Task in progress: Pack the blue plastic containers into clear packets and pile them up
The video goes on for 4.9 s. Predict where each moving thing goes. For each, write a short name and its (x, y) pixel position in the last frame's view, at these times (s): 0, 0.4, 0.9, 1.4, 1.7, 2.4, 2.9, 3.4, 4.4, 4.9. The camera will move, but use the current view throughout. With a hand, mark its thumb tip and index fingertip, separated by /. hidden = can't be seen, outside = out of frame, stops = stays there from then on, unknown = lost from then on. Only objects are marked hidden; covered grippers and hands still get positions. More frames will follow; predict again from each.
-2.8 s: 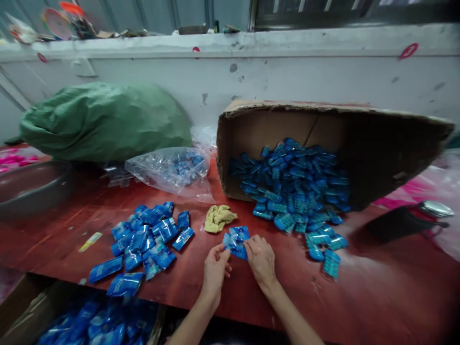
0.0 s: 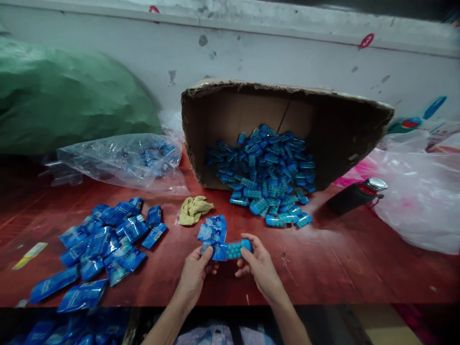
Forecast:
blue printed plastic sleeve: (216, 252) (216, 251) (220, 255) (223, 256) (221, 250) (218, 256) (219, 256) (221, 258) (216, 256) (143, 230)
blue plastic container: (238, 249) (229, 256) (222, 259) (225, 257) (224, 251) (221, 257) (222, 257) (224, 260) (218, 257) (143, 230)
left hand: (215, 247)/(215, 251) (214, 246)/(215, 247) (217, 253)/(225, 249) (223, 256)/(225, 249) (226, 252)/(226, 248) (223, 251)/(226, 251) (223, 254)/(225, 252) (225, 255)/(231, 252) (220, 252)/(226, 254) (119, 243)/(146, 229)
right hand: (241, 246)/(242, 235) (230, 262)/(234, 246) (223, 275)/(224, 241) (226, 270)/(224, 240) (230, 258)/(227, 242) (229, 263)/(228, 247) (227, 264)/(225, 247) (229, 276)/(226, 244) (225, 264)/(223, 255) (219, 256)/(215, 261)

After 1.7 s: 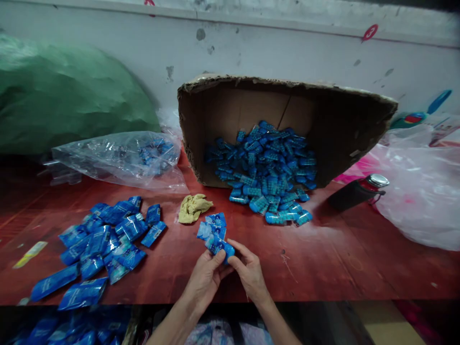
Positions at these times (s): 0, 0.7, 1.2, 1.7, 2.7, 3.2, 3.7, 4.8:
blue printed plastic sleeve: (220, 248) (217, 254) (218, 254) (221, 256) (215, 254) (142, 229) (132, 225) (132, 225)
blue plastic container: (223, 249) (220, 255) (221, 255) (223, 258) (217, 255) (142, 229) (132, 225) (132, 225)
left hand: (225, 250)/(225, 246) (222, 249)/(225, 249) (222, 252)/(224, 250) (224, 253)/(230, 250) (219, 250)/(225, 252) (118, 242)/(145, 227) (194, 210)/(194, 201) (211, 234)/(211, 241)
right hand: (229, 256)/(226, 240) (228, 261)/(227, 245) (226, 262)/(224, 245) (228, 274)/(225, 242) (224, 262)/(222, 253) (218, 254)/(214, 259) (207, 207)/(202, 208) (217, 232)/(216, 240)

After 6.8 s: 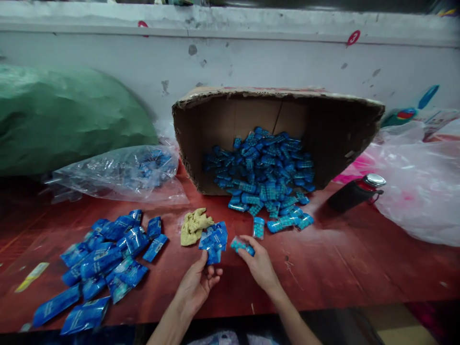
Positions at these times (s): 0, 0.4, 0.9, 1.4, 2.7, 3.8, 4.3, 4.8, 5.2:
blue printed plastic sleeve: (213, 254) (214, 253) (213, 255) (212, 257) (220, 262) (218, 261) (218, 260) (220, 262) (221, 263)
blue plastic container: (242, 247) (237, 258) (233, 259) (231, 260) (223, 267) (221, 262) (221, 261) (223, 263) (224, 264)
left hand: (209, 253)/(210, 261) (209, 250)/(211, 260) (209, 248)/(210, 257) (209, 251)/(210, 253) (222, 260)/(228, 254) (220, 258)/(224, 256) (225, 259)/(228, 257) (219, 254)/(221, 251) (221, 258)/(223, 257)
right hand: (240, 249)/(238, 237) (234, 260)/(230, 245) (232, 263)/(227, 249) (232, 264)/(226, 250) (229, 290)/(222, 244) (228, 267)/(221, 251) (228, 267)/(222, 253) stops

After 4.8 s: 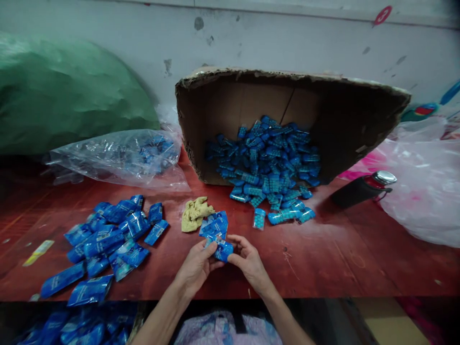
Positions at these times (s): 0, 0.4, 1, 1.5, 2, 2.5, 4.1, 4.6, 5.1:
blue printed plastic sleeve: (219, 249) (220, 250) (219, 251) (218, 249) (218, 250) (213, 251) (133, 225) hidden hidden
blue plastic container: (222, 250) (223, 251) (222, 252) (221, 250) (220, 252) (216, 252) (133, 225) hidden hidden
left hand: (219, 242)/(220, 239) (221, 246)/(222, 245) (220, 244)/(222, 246) (218, 244)/(221, 243) (220, 252)/(222, 246) (219, 254)/(226, 254) (213, 242)/(204, 234) unknown
right hand: (227, 257)/(227, 238) (228, 256)/(225, 240) (229, 253)/(228, 241) (227, 259)/(226, 238) (222, 278)/(217, 239) (220, 261)/(216, 240) (222, 230)/(219, 235) unknown

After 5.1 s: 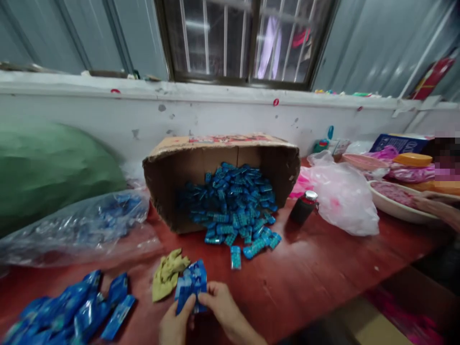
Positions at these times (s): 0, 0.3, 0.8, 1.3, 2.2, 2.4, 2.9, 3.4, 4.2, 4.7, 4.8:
blue printed plastic sleeve: (193, 295) (194, 294) (192, 303) (193, 309) (189, 308) (188, 308) (187, 309) (185, 309) (188, 307) stops
blue plastic container: (236, 257) (236, 257) (235, 259) (222, 279) (214, 293) (213, 293) (213, 293) (213, 296) (212, 299) stops
left hand: (194, 296)/(192, 303) (199, 290)/(196, 297) (190, 300)/(190, 312) (187, 305)/(191, 316) (180, 306)/(187, 317) (179, 307)/(187, 317) (182, 309)/(185, 318) (179, 309)/(184, 317) (183, 303)/(188, 313) (181, 303)/(184, 306) (181, 303)/(185, 307)
right hand: (194, 298)/(197, 304) (200, 289)/(200, 304) (235, 262)/(237, 254) (221, 274)/(222, 269) (217, 289)/(216, 275) (216, 290)/(216, 275) (216, 290)/(218, 275) (216, 293)/(220, 278) (213, 304)/(223, 291) (213, 306)/(222, 296) (213, 305)/(222, 295)

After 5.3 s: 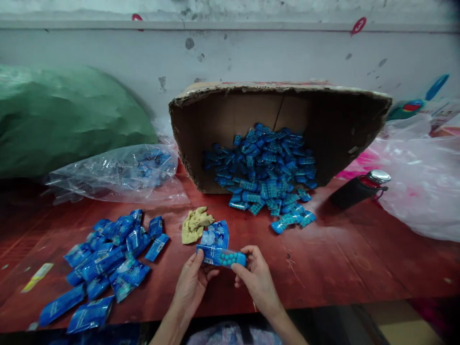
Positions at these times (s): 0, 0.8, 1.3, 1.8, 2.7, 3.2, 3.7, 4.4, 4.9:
blue printed plastic sleeve: (211, 255) (220, 258) (223, 263) (222, 264) (160, 248) (149, 267) stops
blue plastic container: (231, 259) (225, 261) (225, 266) (225, 266) (161, 248) (151, 267) stops
blue printed plastic sleeve: hidden hidden hidden hidden hidden (217, 238) (215, 242) (215, 248) (211, 248)
left hand: (207, 251)/(208, 253) (219, 255)/(223, 248) (224, 260)/(229, 255) (226, 262)/(232, 257) (150, 248)/(171, 238) (207, 245)/(206, 237) (195, 238)/(193, 227) (216, 245)/(216, 248) (214, 250)/(211, 253)
right hand: (234, 263)/(241, 255) (231, 270)/(231, 245) (228, 288)/(223, 253) (233, 285)/(226, 256) (235, 254)/(235, 265) (223, 236)/(222, 239) (223, 237)/(222, 241) (220, 244)/(222, 253) (227, 231)/(224, 239)

